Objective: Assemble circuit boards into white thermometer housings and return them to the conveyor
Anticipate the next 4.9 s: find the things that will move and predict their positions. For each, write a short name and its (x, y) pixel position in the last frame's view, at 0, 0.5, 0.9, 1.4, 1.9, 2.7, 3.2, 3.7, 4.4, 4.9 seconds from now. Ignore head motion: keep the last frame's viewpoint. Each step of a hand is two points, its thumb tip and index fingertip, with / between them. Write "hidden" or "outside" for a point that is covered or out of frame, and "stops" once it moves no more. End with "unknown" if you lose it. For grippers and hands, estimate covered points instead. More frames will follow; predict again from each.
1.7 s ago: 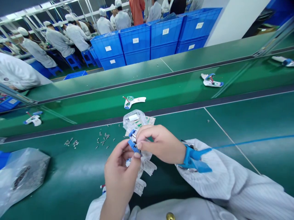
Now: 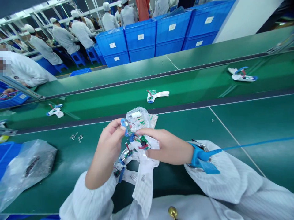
white thermometer housing with circuit board: (145, 156) (149, 163) (149, 165) (151, 151) (155, 154) (159, 154) (153, 144) (149, 136) (148, 161) (125, 180)
white thermometer housing with circuit board: (156, 95) (156, 95) (156, 95) (156, 95) (156, 95) (156, 95) (200, 83) (195, 100) (191, 134) (191, 134)
left hand: (130, 127)/(130, 123) (133, 135)/(134, 133) (135, 136)/(134, 130) (140, 148)/(137, 130) (142, 149)/(144, 131) (155, 149)/(151, 132) unknown
right hand: (145, 150)/(133, 135) (148, 146)/(139, 144) (144, 157)/(146, 168) (152, 136)/(157, 150) (155, 140)/(166, 152) (159, 140)/(173, 150) (204, 80)/(205, 77) (199, 104)/(201, 105) (149, 149)/(140, 154) (118, 152)/(115, 157)

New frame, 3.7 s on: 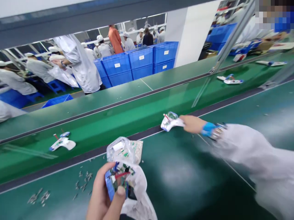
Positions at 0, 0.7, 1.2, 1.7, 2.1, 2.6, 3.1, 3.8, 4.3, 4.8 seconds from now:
white thermometer housing with circuit board: (172, 122) (177, 157) stops
small metal battery spring: hidden hidden hidden hidden (85, 192) outside outside outside outside outside
left hand: (120, 178)/(114, 164) outside outside outside outside outside outside outside outside outside
right hand: (177, 125)/(178, 125) (130, 213)/(123, 217) outside (95, 196)/(97, 191) (92, 197)/(92, 201) outside outside outside outside outside

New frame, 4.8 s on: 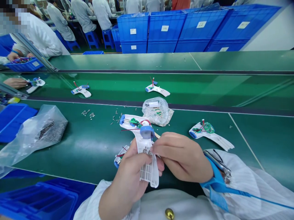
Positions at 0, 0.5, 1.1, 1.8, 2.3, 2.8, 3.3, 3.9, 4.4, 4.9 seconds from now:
white thermometer housing with circuit board: (142, 138) (151, 126) (212, 90) (273, 51) stops
white thermometer housing with circuit board: (157, 89) (157, 89) (157, 89) (179, 80) (220, 97) (194, 123) (187, 119) (182, 113) (181, 111) (185, 110)
left hand: (153, 157)/(152, 145) (152, 145)/(156, 141) (163, 120)/(165, 119) (155, 118)/(155, 121) (181, 139)/(172, 112) (158, 123)/(150, 112) (161, 135)/(155, 124) (156, 119)/(155, 116) (154, 117)/(152, 115) (162, 124)/(156, 115)
right hand: (164, 152)/(150, 156) (169, 148)/(158, 148) (183, 92)/(179, 96) (173, 90)/(172, 90) (199, 134)/(177, 134) (191, 147)/(165, 148) (165, 126)/(161, 130) (171, 108)/(164, 105) (168, 114)/(169, 123) (168, 117)/(171, 128)

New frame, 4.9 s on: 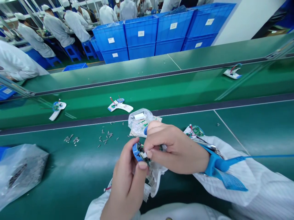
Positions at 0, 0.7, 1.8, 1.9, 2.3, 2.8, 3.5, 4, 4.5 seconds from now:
white thermometer housing with circuit board: (152, 162) (150, 162) (238, 73) stops
white thermometer housing with circuit board: (120, 106) (120, 106) (139, 102) (140, 102) (149, 129) (138, 169) (140, 162) (139, 159) hidden
left hand: (143, 156)/(139, 140) (145, 160)/(141, 138) (151, 165)/(149, 144) (147, 162)/(145, 143) (141, 147)/(128, 129) (137, 164)/(129, 146) (141, 163)/(135, 152) (138, 161)/(132, 148) (138, 166)/(134, 145)
right hand: (149, 146)/(153, 161) (153, 150)/(161, 163) (143, 103)/(145, 101) (143, 103)/(144, 101) (164, 152)/(152, 152) (155, 145)/(150, 143) (145, 141)/(145, 145) (140, 136)/(140, 148) (145, 156)/(161, 169)

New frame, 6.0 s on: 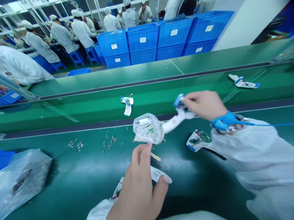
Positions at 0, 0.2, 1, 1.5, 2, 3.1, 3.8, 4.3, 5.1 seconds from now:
white thermometer housing with circuit board: (181, 114) (202, 89) stops
white thermometer housing with circuit board: (128, 105) (128, 105) (136, 108) hidden (142, 178) outside (147, 198) (143, 184) (157, 189)
left hand: (158, 171)/(151, 143) (157, 175)/(156, 153) (134, 161)/(137, 151) (134, 174)/(136, 149) (153, 191)/(143, 149) (134, 172)/(133, 164) (134, 154)/(135, 159) (129, 148)/(134, 155) (141, 164)/(144, 149)
right hand: (185, 102)/(187, 108) (167, 99)/(169, 99) (151, 103)/(150, 105) (176, 142)/(173, 141) (151, 150)/(151, 166) (154, 154)/(150, 153) (162, 135)/(156, 131) (148, 186)/(146, 194) (150, 160)/(159, 177)

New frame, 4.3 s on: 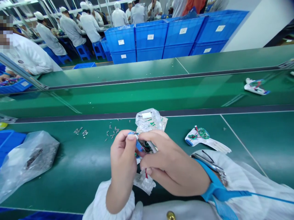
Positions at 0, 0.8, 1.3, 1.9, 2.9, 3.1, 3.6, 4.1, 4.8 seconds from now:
white thermometer housing with circuit board: (145, 154) (155, 159) (157, 166) (156, 167) (155, 153) (148, 151) (103, 172) (82, 168) (107, 147)
left hand: (133, 131)/(136, 139) (142, 144)/(145, 134) (142, 148)/(149, 135) (148, 153)/(150, 140) (147, 170)/(142, 140) (160, 196)/(162, 170) (111, 199)/(115, 201) (92, 176)/(94, 170) (124, 162)/(121, 154)
right hand: (148, 164)/(145, 171) (151, 142)/(158, 156) (155, 144)/(160, 157) (155, 148)/(169, 159) (154, 133)/(161, 144) (149, 132)/(152, 138) (118, 142)/(115, 144) (108, 142)/(108, 144) (120, 168)/(123, 170)

